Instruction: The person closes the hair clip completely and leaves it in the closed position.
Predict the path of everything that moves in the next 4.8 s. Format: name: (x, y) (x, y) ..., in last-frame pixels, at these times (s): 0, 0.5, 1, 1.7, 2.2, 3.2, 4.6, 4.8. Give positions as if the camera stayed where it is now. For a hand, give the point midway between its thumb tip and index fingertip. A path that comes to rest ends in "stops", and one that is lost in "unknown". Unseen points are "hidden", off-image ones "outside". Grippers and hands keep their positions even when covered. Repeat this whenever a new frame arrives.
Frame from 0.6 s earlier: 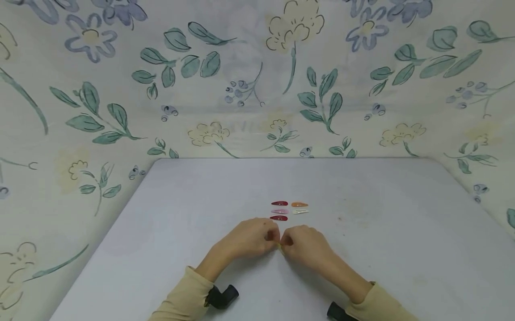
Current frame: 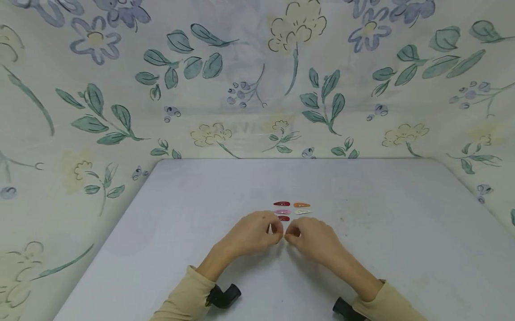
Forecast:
yellow snap hair clip: (284, 236) (292, 215) (294, 204) (295, 209) (293, 213) (294, 209) (301, 206) (303, 205)
left hand: (266, 234) (273, 215) (276, 205) (277, 209) (273, 212) (276, 210) (284, 209) (286, 206)
right hand: (273, 238) (281, 217) (286, 206) (286, 210) (284, 214) (285, 211) (291, 211) (292, 208)

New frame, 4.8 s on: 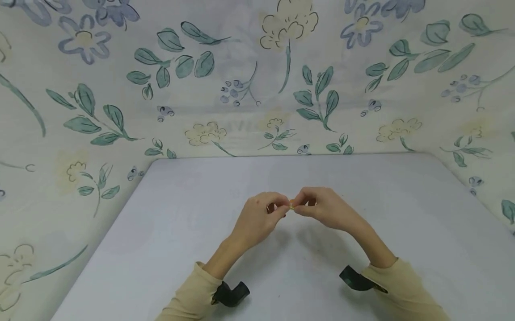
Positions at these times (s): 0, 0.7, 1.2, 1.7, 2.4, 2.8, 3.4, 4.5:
yellow snap hair clip: (291, 206) (295, 207) (299, 204) (298, 207) (298, 207) (300, 207) (298, 211) (300, 214)

